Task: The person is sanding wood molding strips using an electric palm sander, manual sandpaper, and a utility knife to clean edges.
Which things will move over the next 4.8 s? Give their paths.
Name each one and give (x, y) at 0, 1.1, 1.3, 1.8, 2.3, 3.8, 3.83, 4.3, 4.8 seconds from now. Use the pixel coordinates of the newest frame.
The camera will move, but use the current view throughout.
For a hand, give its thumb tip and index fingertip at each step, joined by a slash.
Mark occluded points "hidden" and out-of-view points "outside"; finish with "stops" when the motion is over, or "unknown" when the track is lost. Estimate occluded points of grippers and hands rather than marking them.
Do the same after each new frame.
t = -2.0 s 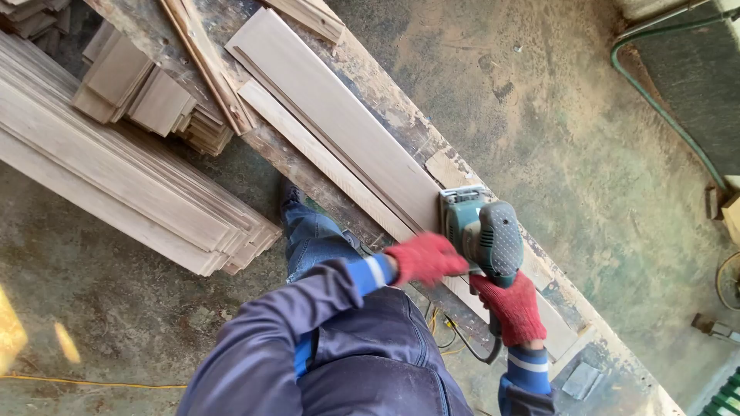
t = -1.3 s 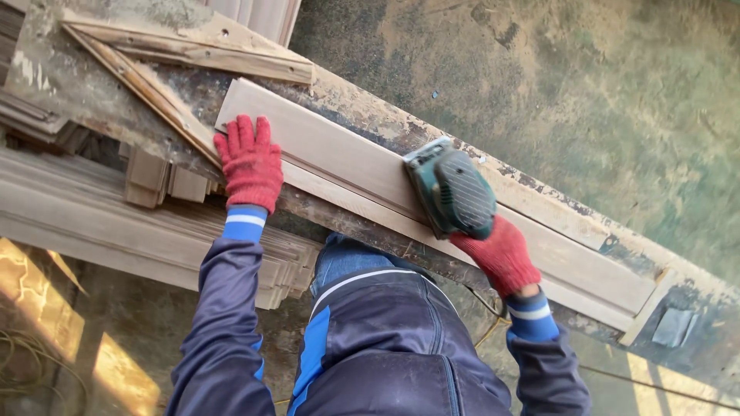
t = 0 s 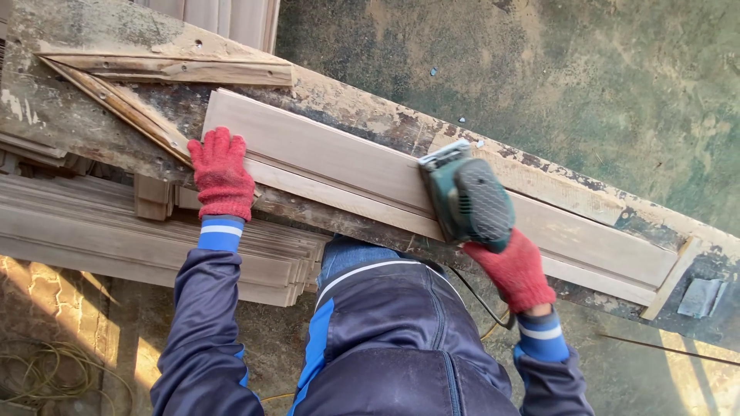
teal electric palm sander: (467, 199) (550, 222) (502, 207) (375, 154) (308, 156) (634, 256) (632, 254) (521, 212) (367, 158)
left hand: (237, 161)/(239, 137) (234, 160)/(232, 133) (236, 159)/(235, 133) (237, 154)/(238, 130) (239, 154)/(241, 131) (217, 162)/(208, 137) (217, 162)/(209, 137) (220, 158)/(215, 133) (223, 160)/(213, 119)
right hand: (456, 239)/(483, 241) (540, 265)/(550, 267) (489, 249)/(504, 258) (370, 204)/(404, 191) (317, 203)/(346, 186) (628, 300)/(631, 305) (624, 297)/(628, 303) (523, 262)/(531, 260) (364, 208)/(397, 193)

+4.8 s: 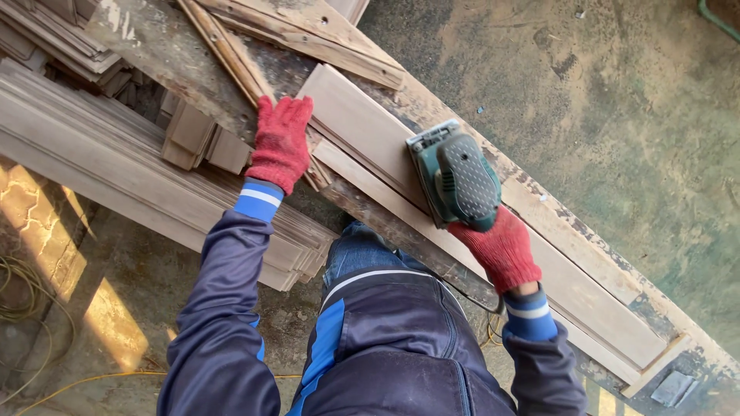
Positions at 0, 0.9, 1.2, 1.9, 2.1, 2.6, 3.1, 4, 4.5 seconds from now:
teal electric palm sander: (456, 177) (429, 170) (510, 231) (661, 342) (667, 350) (600, 287) (503, 224) (613, 328) (695, 371)
left hand: (302, 135)/(311, 95) (305, 137)/(319, 106) (306, 129)/(319, 104) (403, 138)/(408, 104) (469, 164)/(454, 128) (424, 149)/(402, 110) (412, 146)/(399, 108) (406, 145)/(391, 107) (427, 146)/(428, 108)
right hand: (442, 222)/(470, 217) (420, 215)/(449, 211) (496, 272)/(518, 277) (643, 378)/(645, 382) (651, 385)/(651, 391) (592, 335)/(599, 328) (507, 275)/(521, 258) (604, 375)/(615, 372) (679, 403)/(678, 408)

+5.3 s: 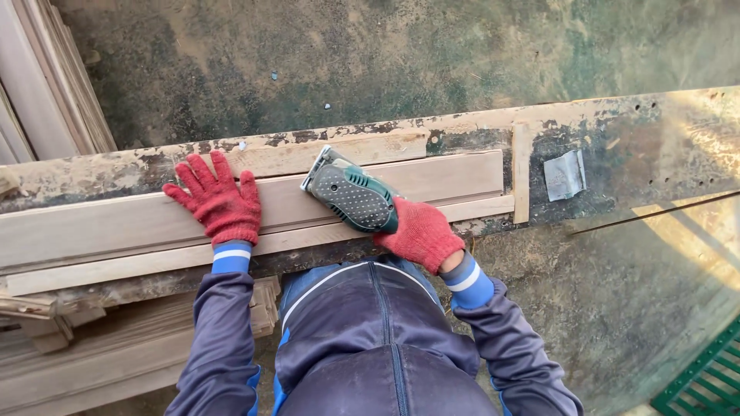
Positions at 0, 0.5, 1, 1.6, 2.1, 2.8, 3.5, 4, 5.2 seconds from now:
teal electric palm sander: (351, 193) (462, 188) (539, 183) (409, 202) (445, 195) (529, 176) (375, 195) (247, 198) (475, 193)
left hand: (251, 174)/(216, 153) (251, 175)/(217, 155) (251, 176)/(217, 150) (249, 173)/(216, 153) (248, 173)/(215, 154) (245, 176)/(213, 152) (168, 199)/(117, 189) (164, 208)/(136, 184) (159, 214)/(128, 194)
right hand: (369, 237)/(392, 216) (464, 231)/(489, 226) (538, 223)/(546, 235) (418, 242)/(437, 229) (451, 235)/(474, 229) (534, 218)/(544, 220) (388, 241)/(415, 221) (267, 240)/(292, 213) (493, 239)/(509, 219)

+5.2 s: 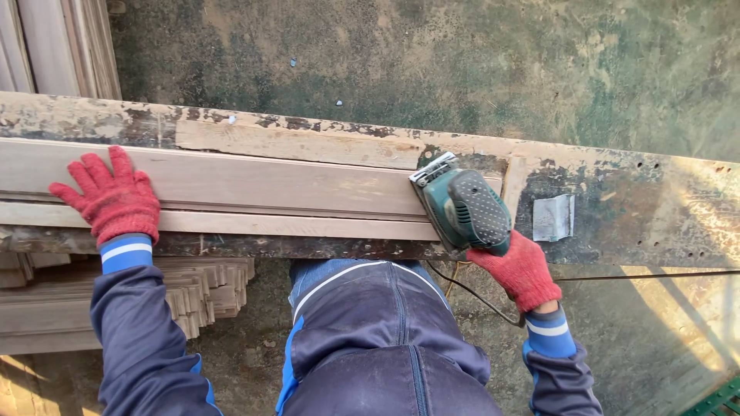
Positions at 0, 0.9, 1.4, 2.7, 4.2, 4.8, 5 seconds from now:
teal electric palm sander: (462, 208) (623, 233) (637, 210) stops
gray sandpaper piece: (553, 217) (553, 217) (546, 203) (448, 183) (367, 189) (356, 220) (395, 215)
left hand: (139, 174)/(111, 149) (276, 178)/(239, 151) (279, 177)/(241, 152) (195, 148)/(168, 115) (227, 164)/(192, 135) (339, 216)/(339, 197) (314, 187)/(301, 161)
right hand: (471, 258)/(492, 240) (624, 264)/(625, 264) (527, 214)/(550, 197) (465, 183)/(470, 180) (377, 200)/(371, 198) (369, 228)/(367, 211) (392, 212)/(404, 194)

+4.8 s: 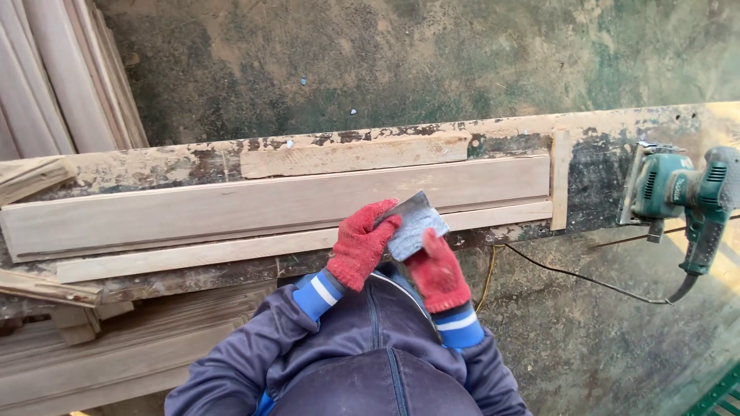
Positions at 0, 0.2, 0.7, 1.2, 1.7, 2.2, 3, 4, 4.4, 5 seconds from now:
gray sandpaper piece: (413, 225) (452, 214) (381, 203) (382, 195) (377, 185) (477, 172) (443, 176) (532, 186) (512, 182) (473, 178)
left hand: (398, 224)/(394, 206) (370, 200)/(352, 177) (258, 173)/(224, 150) (259, 171)/(222, 149) (258, 172)/(223, 148) (253, 171)/(217, 146) (253, 169)/(217, 146) (254, 172)/(219, 149) (251, 173)/(215, 149) (257, 170)/(217, 146)
right hand: (428, 230)/(419, 216) (451, 212)/(457, 194) (359, 234)/(365, 194) (363, 229)/(366, 191) (359, 207)/(370, 172) (462, 181)/(476, 169) (426, 194)/(441, 166) (517, 181)/(544, 178) (492, 178)/(514, 173) (432, 200)/(446, 175)

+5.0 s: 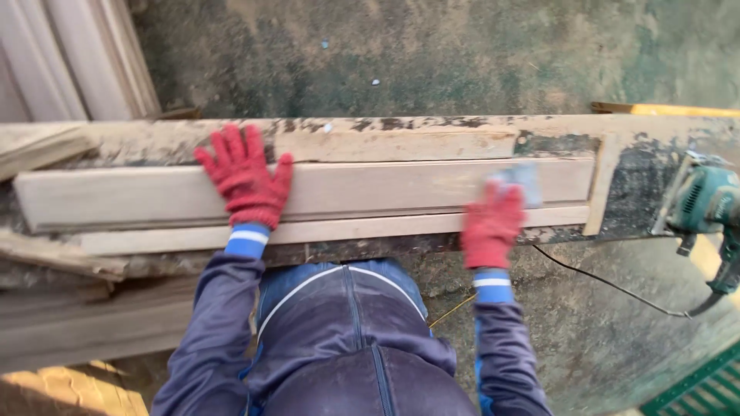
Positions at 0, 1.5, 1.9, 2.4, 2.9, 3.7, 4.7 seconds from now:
gray sandpaper piece: (516, 187) (359, 182) (423, 185) (294, 180) (304, 172) (242, 155) (266, 176)
left hand: (293, 157)/(252, 127) (141, 152)/(92, 130) stops
right hand: (467, 203)/(487, 179) (296, 217)/(298, 181) (422, 185)/(439, 160) (276, 203)/(274, 169) (281, 194)/(285, 160) (216, 184)/(222, 145) (234, 200)/(249, 158)

